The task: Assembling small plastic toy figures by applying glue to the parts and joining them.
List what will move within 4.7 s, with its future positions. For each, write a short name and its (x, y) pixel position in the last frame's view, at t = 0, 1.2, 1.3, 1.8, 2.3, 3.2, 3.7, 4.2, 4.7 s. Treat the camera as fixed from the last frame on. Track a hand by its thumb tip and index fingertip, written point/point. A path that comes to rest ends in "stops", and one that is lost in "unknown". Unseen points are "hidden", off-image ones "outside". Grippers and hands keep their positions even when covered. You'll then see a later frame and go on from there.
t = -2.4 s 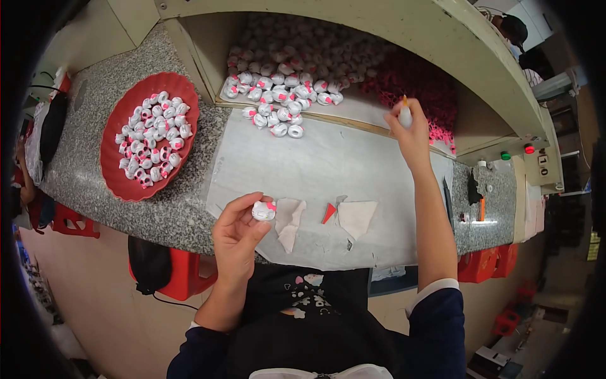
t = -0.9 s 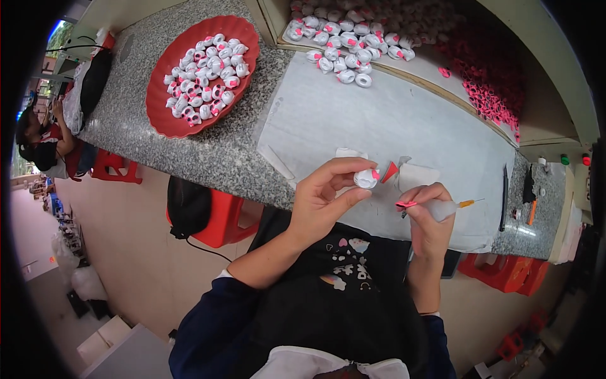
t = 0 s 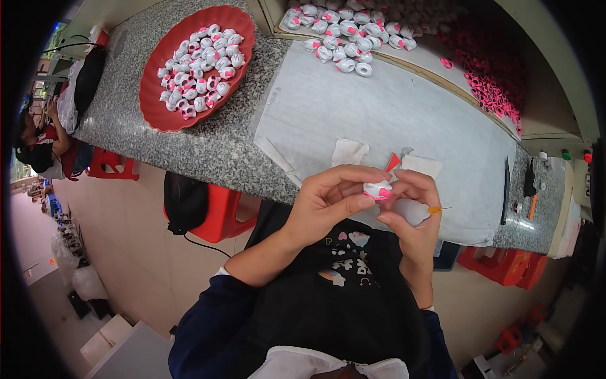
clear glue bottle with orange nozzle: (413, 211) (414, 206) (414, 210) (403, 190) (431, 204) (466, 227) (424, 260) stops
white toy head with pink bow: (378, 190) (378, 204) (380, 206) (367, 188) hidden hidden hidden hidden hidden
left hand: (367, 201)/(374, 177) (366, 218)/(375, 202) (370, 220)/(378, 203) (360, 205)/(367, 185) (354, 80)/(369, 71) (373, 196)/(376, 163) (373, 205)/(376, 170) (371, 205)/(374, 170) (375, 208)/(379, 175)
right hand: (383, 209)/(398, 184) (381, 216)/(381, 190) (378, 221)/(379, 193) (370, 207)/(371, 177) (419, 213)/(435, 174) (471, 235)/(482, 214) (398, 281)/(440, 258) (397, 273)/(439, 258) (402, 274)/(441, 258)

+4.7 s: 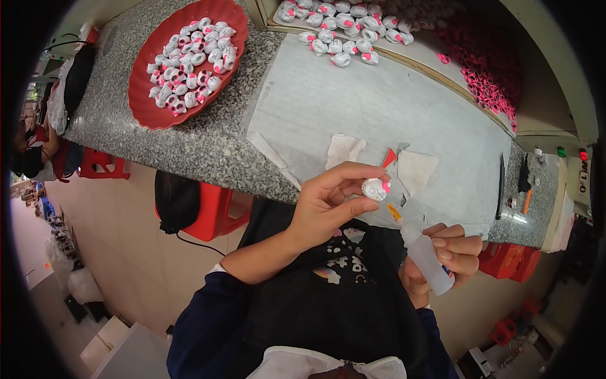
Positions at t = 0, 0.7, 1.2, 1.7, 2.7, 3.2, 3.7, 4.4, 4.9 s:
clear glue bottle with orange nozzle: (425, 258) (442, 239) (457, 59) (448, 82) (432, 200) (422, 197) (418, 199) (422, 214) (435, 195)
white toy head with pink bow: (375, 189) (364, 178) (330, 151) (316, 146) (377, 176) (382, 181) (384, 194) (391, 204) hidden
left hand: (373, 206)/(377, 171) (363, 195)/(369, 164) (332, 168)/(326, 129) (322, 163)/(314, 126) (372, 190)/(377, 163) (378, 198)/(387, 178) (371, 205)/(383, 183) (381, 218)/(391, 198) (225, 85)/(195, 49)
right hand: (403, 273)/(441, 256) (419, 243)/(448, 236) (445, 58)/(456, 60) (439, 83)/(448, 76) (397, 199)/(405, 191) (389, 193)/(400, 185) (383, 205)/(391, 180) (389, 213)/(401, 195) (408, 187)/(423, 149)

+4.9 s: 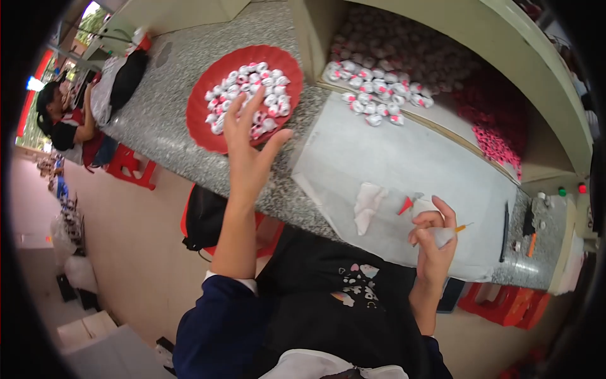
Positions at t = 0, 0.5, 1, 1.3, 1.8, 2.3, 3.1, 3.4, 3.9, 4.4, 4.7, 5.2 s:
clear glue bottle with orange nozzle: (441, 236) (448, 243) (441, 236) (454, 248) (435, 278) (424, 282) (425, 283) (422, 281) (478, 150) (474, 159) (439, 233) (426, 239)
white toy head with pink bow: hidden hidden (389, 192) (389, 215) (389, 219) (391, 222) (393, 225) (392, 224) (358, 186) (371, 190) (384, 212) (388, 226)
tiny pink toy sunglasses: hidden hidden hidden hidden hidden hidden hidden hidden hidden (461, 145) (401, 231) (388, 232)
left hand: (286, 129)/(267, 95) (387, 121)/(398, 114) (386, 198)/(390, 176) (387, 226)/(388, 209) (384, 231)/(390, 204) (385, 235)/(392, 207) (386, 238)/(395, 214) (387, 238)/(398, 217) (356, 201)/(354, 168) (368, 204)/(369, 173) (379, 223)/(383, 196) (383, 238)/(390, 216)
right hand: (420, 228)/(434, 198) (441, 250)/(453, 221) (436, 245)/(442, 222) (442, 258)/(459, 246) (417, 289)/(450, 277) (401, 295)/(440, 285) (403, 286)/(439, 286) (393, 293)/(436, 284) (469, 151)/(476, 138) (465, 154)/(467, 148) (408, 232)/(415, 228) (395, 235)/(404, 230)

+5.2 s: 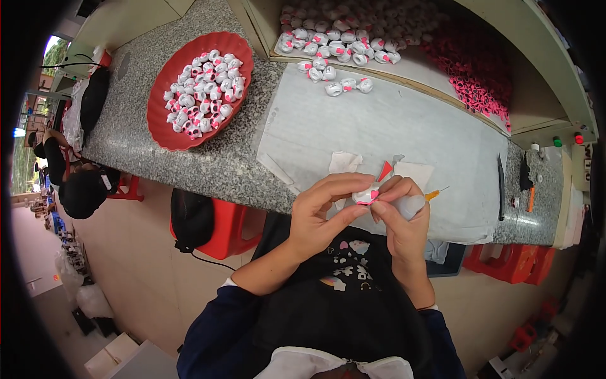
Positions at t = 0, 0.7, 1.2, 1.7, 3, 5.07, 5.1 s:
clear glue bottle with orange nozzle: (411, 205) (413, 213) (410, 218) (418, 194) (420, 254) (477, 113) (474, 99)
white toy head with pink bow: (365, 195) (377, 206) (375, 212) hidden hidden hidden hidden
white toy head with pink bow: (348, 83) (348, 83) (348, 83) (348, 83) (370, 190) (329, 163) (330, 164)
left hand: (362, 210)/(365, 185) (365, 214)/(373, 195) (368, 228)/(374, 205) (253, 86)/(231, 66) (365, 204)/(366, 171) (332, 176)/(324, 145) (333, 177)/(326, 146)
right hand: (375, 205)/(384, 198) (380, 216)/(386, 198) (377, 220)/(383, 202) (387, 196)/(404, 155) (399, 272)/(434, 251) (458, 113)/(463, 105) (462, 96)/(466, 90)

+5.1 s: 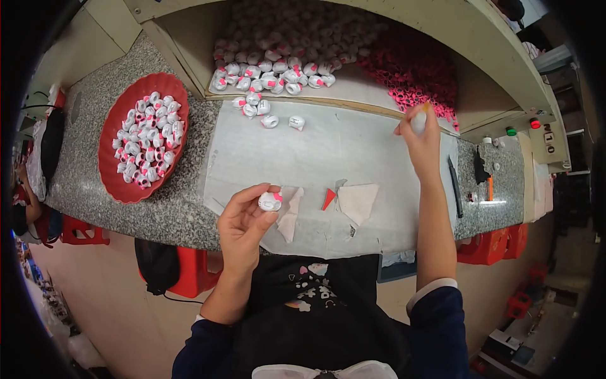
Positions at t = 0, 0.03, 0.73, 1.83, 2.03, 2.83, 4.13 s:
clear glue bottle with orange nozzle: (419, 121) (415, 107) (392, 83) (377, 205) (369, 220) (354, 231) (356, 228)
white toy head with pink bow: (271, 201) (271, 202) (280, 206) (308, 203) (312, 211) (321, 228) (322, 221)
tiny pink toy sunglasses: hidden hidden hidden (340, 204) (329, 225) (322, 236) (325, 230)
left hand: (274, 215)/(262, 186) (275, 216)/(264, 186) (284, 222)/(274, 192) (311, 218)/(305, 191) (312, 223)/(309, 200) (315, 243)/(318, 216) (315, 232)/(319, 212)
right hand: (399, 125)/(403, 116) (402, 106)/(406, 99) (386, 85)/(392, 79) (351, 203)/(352, 201) (339, 221)/(343, 219) (323, 241)/(326, 211) (326, 234)/(327, 211)

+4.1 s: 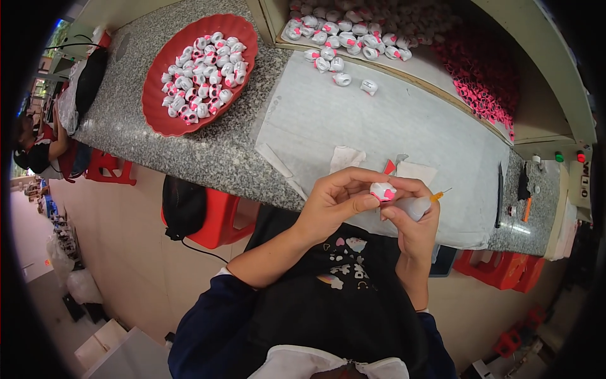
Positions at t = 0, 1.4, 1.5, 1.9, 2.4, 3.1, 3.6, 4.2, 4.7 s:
clear glue bottle with orange nozzle: (416, 207) (449, 198) (461, 205) (432, 249) (421, 254) (423, 257) (419, 256) (439, 223) (461, 71)
white toy head with pink bow: (369, 87) (372, 147) (373, 163) (369, 182) (374, 187) (375, 188) (377, 193) (350, 166) (331, 155)
left hand: (376, 201)/(383, 181) (369, 147)/(378, 138) (366, 167)/(372, 159) (362, 189)/(366, 165) (368, 199)/(374, 168) (368, 201)/(375, 171) (369, 207)/(377, 177) (346, 180)/(345, 147) (328, 166)/(325, 134)
right hand: (384, 206)/(390, 182) (440, 208)/(450, 189) (460, 210)/(471, 200) (412, 261)/(447, 241) (383, 266)/(434, 254) (402, 268)/(440, 256) (396, 264)/(437, 255) (422, 227)/(451, 218) (460, 76)/(465, 69)

